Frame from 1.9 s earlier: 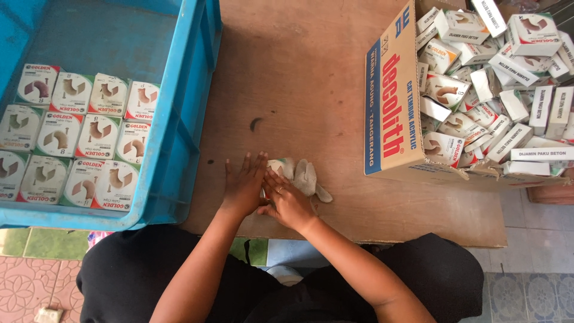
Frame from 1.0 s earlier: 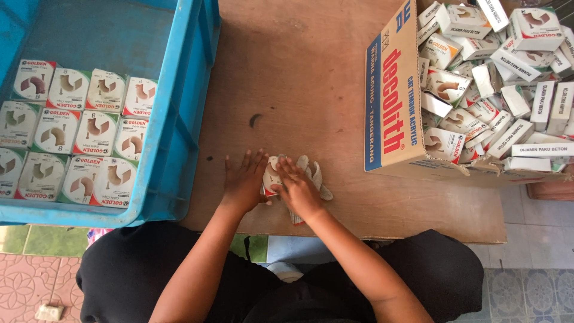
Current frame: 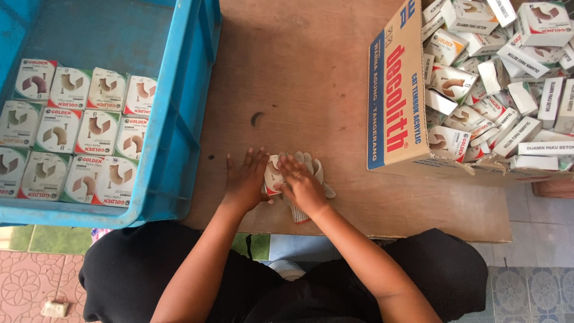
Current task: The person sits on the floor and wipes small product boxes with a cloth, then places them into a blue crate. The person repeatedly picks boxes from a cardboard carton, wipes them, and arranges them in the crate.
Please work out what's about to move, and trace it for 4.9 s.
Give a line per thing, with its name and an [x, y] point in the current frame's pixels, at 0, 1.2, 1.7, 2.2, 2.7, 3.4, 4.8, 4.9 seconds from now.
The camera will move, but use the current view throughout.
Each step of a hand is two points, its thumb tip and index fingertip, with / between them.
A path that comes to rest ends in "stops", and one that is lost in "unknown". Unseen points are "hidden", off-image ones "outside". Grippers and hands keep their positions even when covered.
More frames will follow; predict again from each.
white knit work glove with red cuff trim: [307, 184] [310, 185] [316, 179] stops
left hand: [269, 201]/[267, 154] [271, 204]/[269, 155] [277, 199]/[269, 155] [274, 199]/[271, 155] [277, 174]/[277, 156] [278, 184]/[282, 168] [279, 196]/[270, 153] [279, 195]/[268, 153]
right hand: [275, 186]/[277, 164] [296, 184]/[280, 173] [280, 193]/[282, 150] [281, 199]/[274, 156] [281, 182]/[280, 156] [287, 178]/[288, 169] [276, 209]/[278, 182] [277, 199]/[278, 175]

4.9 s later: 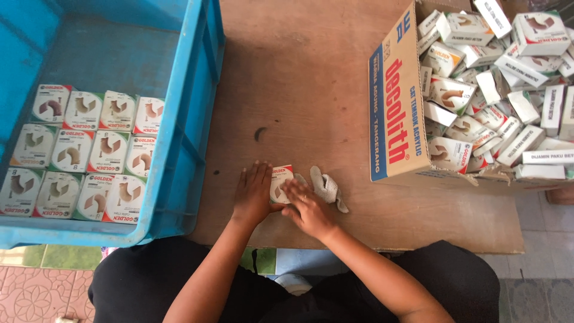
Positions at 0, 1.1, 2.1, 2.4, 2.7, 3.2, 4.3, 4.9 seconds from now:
right hand: [279, 212]/[280, 188] [282, 209]/[280, 184] [270, 199]/[267, 174] [275, 217]/[267, 191] [275, 220]/[265, 193] [278, 214]/[273, 188] [274, 186]/[278, 163] [276, 212]/[276, 183]

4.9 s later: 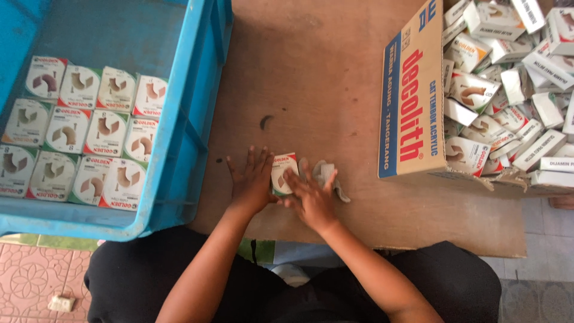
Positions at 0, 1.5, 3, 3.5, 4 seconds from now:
right hand: [282, 205]/[283, 175] [292, 203]/[290, 179] [286, 192]/[283, 167] [284, 217]/[278, 186] [276, 179]/[277, 157]

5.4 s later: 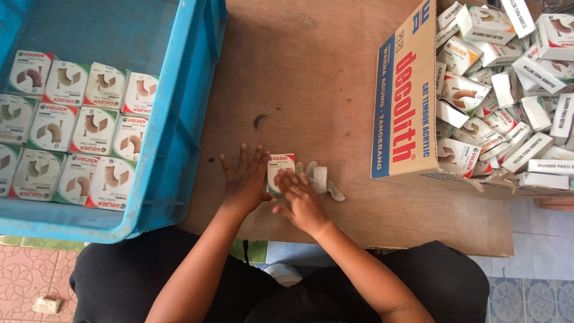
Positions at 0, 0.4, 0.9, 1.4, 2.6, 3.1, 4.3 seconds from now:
left hand: [273, 199]/[267, 153] [270, 196]/[266, 153] [274, 199]/[267, 153] [274, 201]/[271, 154] [276, 198]/[276, 155] [278, 197]/[276, 155] [282, 191]/[282, 158]
right hand: [270, 212]/[275, 178] [271, 225]/[266, 190] [285, 201]/[284, 169] [278, 197]/[281, 156] [290, 204]/[286, 162] [303, 169]/[302, 157] [280, 188]/[287, 156]

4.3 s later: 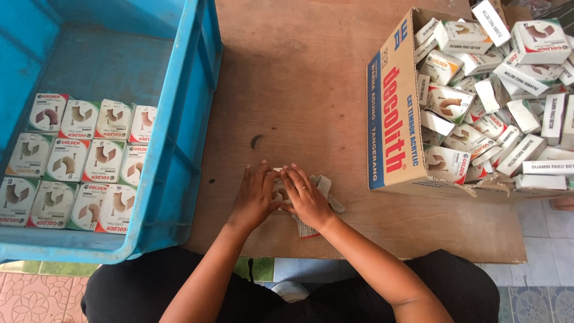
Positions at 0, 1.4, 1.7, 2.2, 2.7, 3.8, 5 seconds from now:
small white Golden cable clip box: [281, 186] [270, 188] [273, 192] stops
white knit work glove with red cuff trim: [312, 203] [312, 203] [312, 203] [304, 203] [306, 205] [300, 194] [304, 203]
left hand: [280, 207]/[277, 175] [277, 211]/[276, 203] [275, 214]/[273, 177] [275, 219]/[267, 174] [272, 220]/[263, 176] [269, 216]/[245, 174] [267, 226]/[254, 174]
right hand: [277, 204]/[280, 173] [283, 206]/[281, 208] [286, 208]/[285, 209] [288, 190]/[279, 180] [286, 197]/[279, 188] [259, 195]/[255, 190] [284, 193]/[280, 188]

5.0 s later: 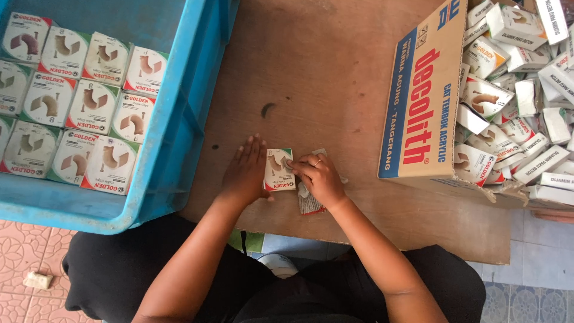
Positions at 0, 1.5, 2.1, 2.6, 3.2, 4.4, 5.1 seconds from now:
right hand: [294, 170]/[290, 164] [271, 167]/[270, 163] [272, 183]/[275, 182] [268, 190]/[270, 169] [269, 194]/[269, 161] [293, 206]/[281, 175] [279, 204]/[269, 163]

